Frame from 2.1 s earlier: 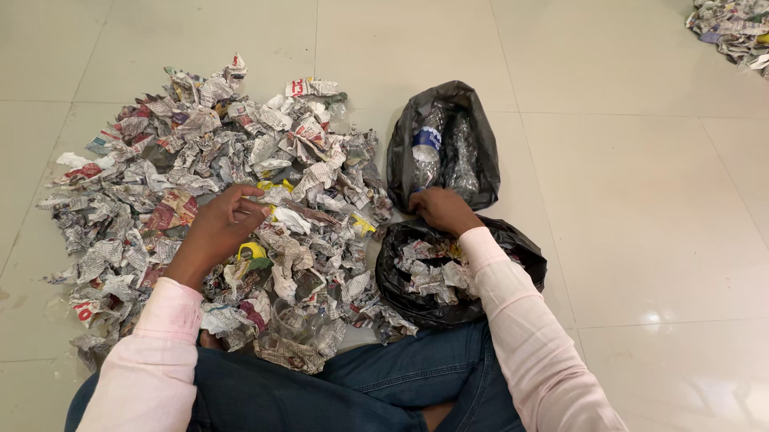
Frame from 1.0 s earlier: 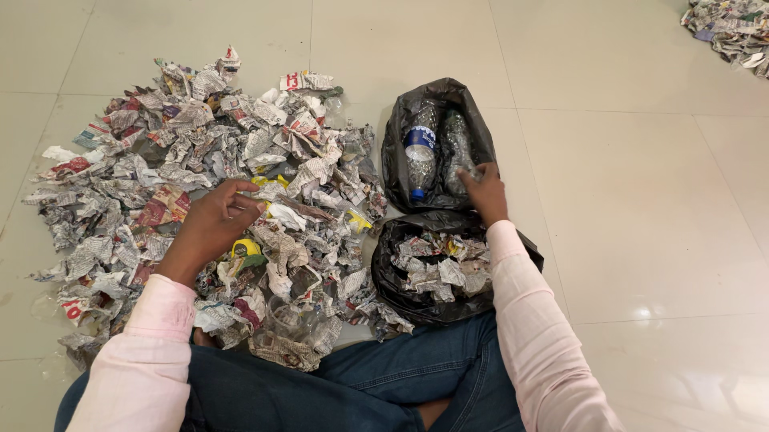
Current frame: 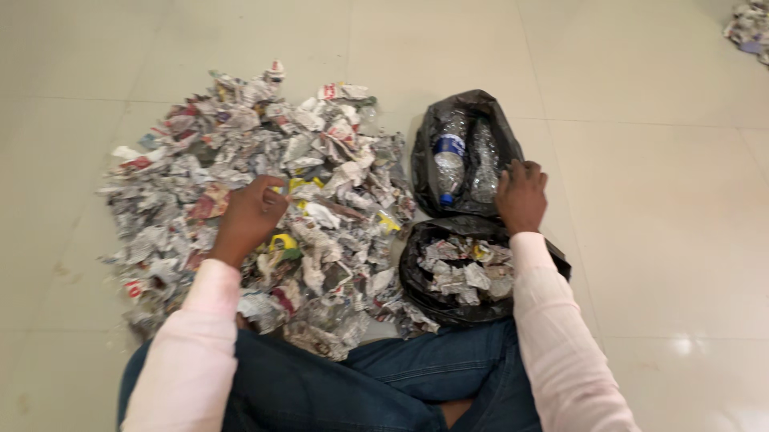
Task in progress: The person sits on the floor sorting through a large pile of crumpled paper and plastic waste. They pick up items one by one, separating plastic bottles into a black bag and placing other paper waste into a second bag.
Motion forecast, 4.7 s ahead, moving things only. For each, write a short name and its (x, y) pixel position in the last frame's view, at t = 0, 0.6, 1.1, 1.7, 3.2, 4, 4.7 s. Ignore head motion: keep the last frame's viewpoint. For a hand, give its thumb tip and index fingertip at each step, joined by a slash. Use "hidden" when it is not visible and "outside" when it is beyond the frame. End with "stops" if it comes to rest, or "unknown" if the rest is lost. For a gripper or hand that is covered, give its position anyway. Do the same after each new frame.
green paper scrap: (290, 254) hidden hidden (367, 260) (354, 279) (367, 297) (371, 294)
left hand: (285, 200)/(282, 186) (296, 237)/(283, 244) (299, 248)/(285, 240) (343, 266)/(341, 263) (361, 276)/(358, 270) (367, 298)/(379, 280) (378, 293)/(385, 287)
right hand: (503, 173)/(512, 163) (383, 296)/(385, 289) (369, 302)/(368, 294) (377, 273)/(374, 270) (540, 263)/(588, 270) (370, 309)/(366, 263) (388, 308)/(372, 262)

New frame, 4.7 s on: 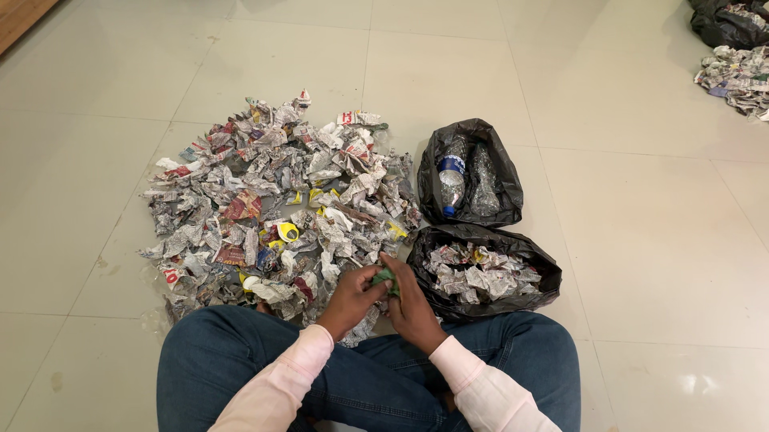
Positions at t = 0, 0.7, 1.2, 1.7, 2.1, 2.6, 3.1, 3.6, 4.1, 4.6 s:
green paper scrap: (384, 278) (484, 251) (478, 248) (472, 244) (451, 267) stops
white newspaper scrap: (335, 236) (335, 236) (335, 236) (335, 236) (335, 236) (335, 236) (335, 236) (349, 242) (362, 247) (372, 263)
left hand: (388, 286)/(394, 282) (387, 283)/(392, 272) (388, 285)/(392, 278) (388, 285)/(394, 280) (383, 285)/(389, 281) (358, 255)/(362, 249) (298, 224)/(299, 218) (320, 234)/(326, 228) (364, 254)/(348, 263) (378, 270)/(358, 269)
right hand: (397, 298)/(385, 255) (488, 253)/(470, 256) (538, 225)/(522, 237) (468, 244)/(473, 235) (620, 265)/(583, 280) (463, 244)/(464, 265) (477, 225)/(474, 243) (433, 241)/(440, 256) (393, 260)/(389, 250) (386, 268)/(391, 269)

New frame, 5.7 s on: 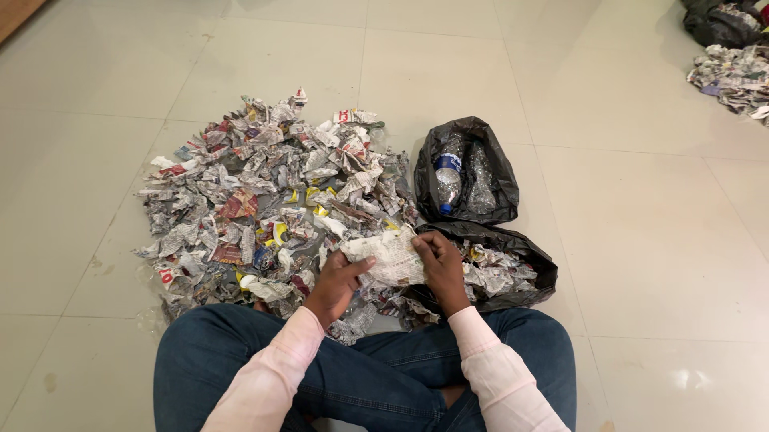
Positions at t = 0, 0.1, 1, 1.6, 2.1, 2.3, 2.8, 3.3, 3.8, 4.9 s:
white newspaper scrap: (384, 257) (384, 254) (459, 236) (554, 223) hidden hidden hidden hidden hidden hidden
left hand: (372, 260)/(374, 246) (364, 253)/(361, 236) (373, 269)/(382, 254) (377, 269)/(384, 262) (378, 270)/(385, 262) (379, 272)/(387, 262) (382, 277)/(389, 268) (384, 281)/(390, 272) (408, 235)/(410, 222) (482, 191)/(486, 182)
right hand: (417, 241)/(417, 245) (419, 240)/(419, 242) (466, 232)/(454, 236) (551, 222)/(543, 232) (523, 236)/(526, 242) (501, 260)/(508, 243) (497, 262)/(494, 256) (494, 245)/(493, 224) (488, 239)/(483, 235) (490, 237)/(485, 232)

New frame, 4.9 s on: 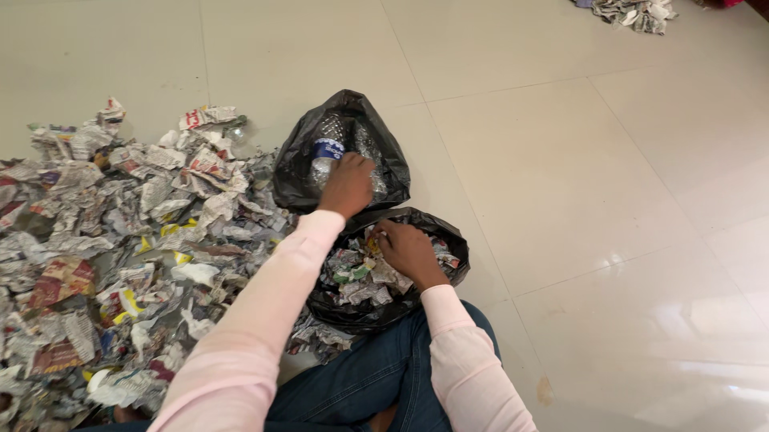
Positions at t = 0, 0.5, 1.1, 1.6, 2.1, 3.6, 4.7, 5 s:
plastic bottle with blue label: (328, 151) (328, 151) (328, 151) (319, 149) (319, 150) (312, 143) (316, 164) (316, 164)
left hand: (368, 182)/(369, 170) (395, 158)/(409, 128) (302, 138)/(293, 112) (338, 164)/(317, 136) (378, 166)/(354, 149) (349, 164)/(319, 149) (315, 210)/(286, 181) (231, 300)/(216, 285)
right hand: (381, 237)/(376, 230) (375, 237)/(374, 233) (375, 241)/(373, 237) (374, 240)/(373, 235) (373, 241)/(371, 237) (373, 244)/(372, 238) (378, 242)/(376, 237) (401, 251)/(401, 244)

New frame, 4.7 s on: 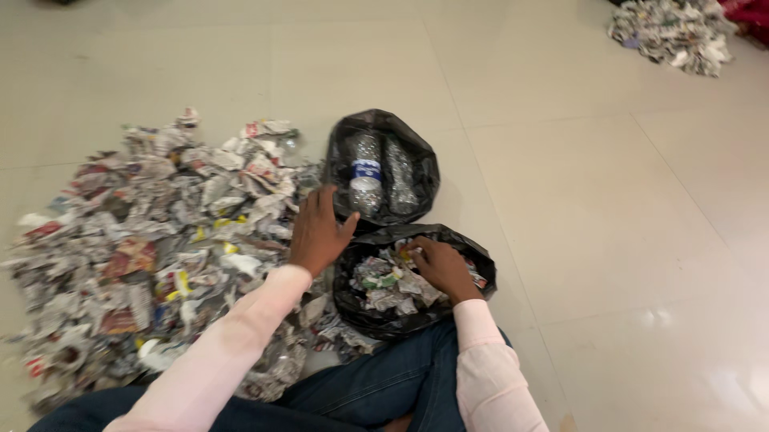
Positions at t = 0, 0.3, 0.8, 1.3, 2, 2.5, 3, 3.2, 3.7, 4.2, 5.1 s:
newspaper scrap with photo: hidden hidden hidden hidden (249, 232) (285, 301) (287, 308) (290, 305) (297, 301) (283, 291) (296, 298)
black bag of paper: (412, 281) (412, 281) (397, 290) (404, 278) stops
left hand: (356, 216)/(333, 187) (275, 290)/(262, 275) (232, 283)/(229, 283) (215, 272)/(214, 270) (238, 254)/(228, 240) (272, 300)/(260, 287) (284, 294)/(272, 300) (266, 289)/(264, 292) (264, 287)/(268, 278) (246, 277)/(258, 271) (301, 306)/(304, 296)
right hand: (411, 252)/(409, 248) (431, 263)/(432, 257) (428, 236)/(424, 250) (349, 250)/(364, 262) (334, 260)/(343, 261) (297, 290)/(304, 286) (293, 299)/(294, 290) (319, 281)/(326, 284) (321, 273)/(310, 284) (347, 264)/(346, 266) (303, 309)/(287, 282)

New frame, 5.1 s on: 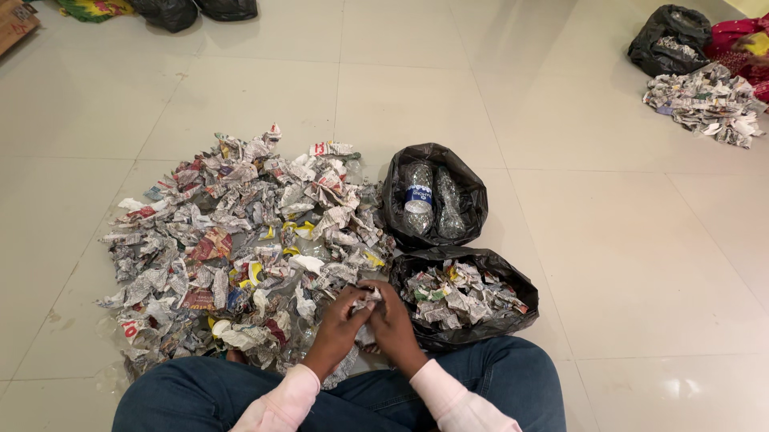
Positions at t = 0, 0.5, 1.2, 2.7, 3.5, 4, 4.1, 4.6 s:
left hand: (373, 306)/(374, 298) (364, 303)/(368, 298) (360, 302)/(367, 297) (370, 314)/(377, 309) (372, 318)/(378, 313) stops
right hand: (373, 309)/(364, 282) (388, 302)/(370, 289) (504, 253)/(494, 252) (509, 242)/(498, 247) (506, 244)/(496, 265) (495, 245)/(489, 265) stops

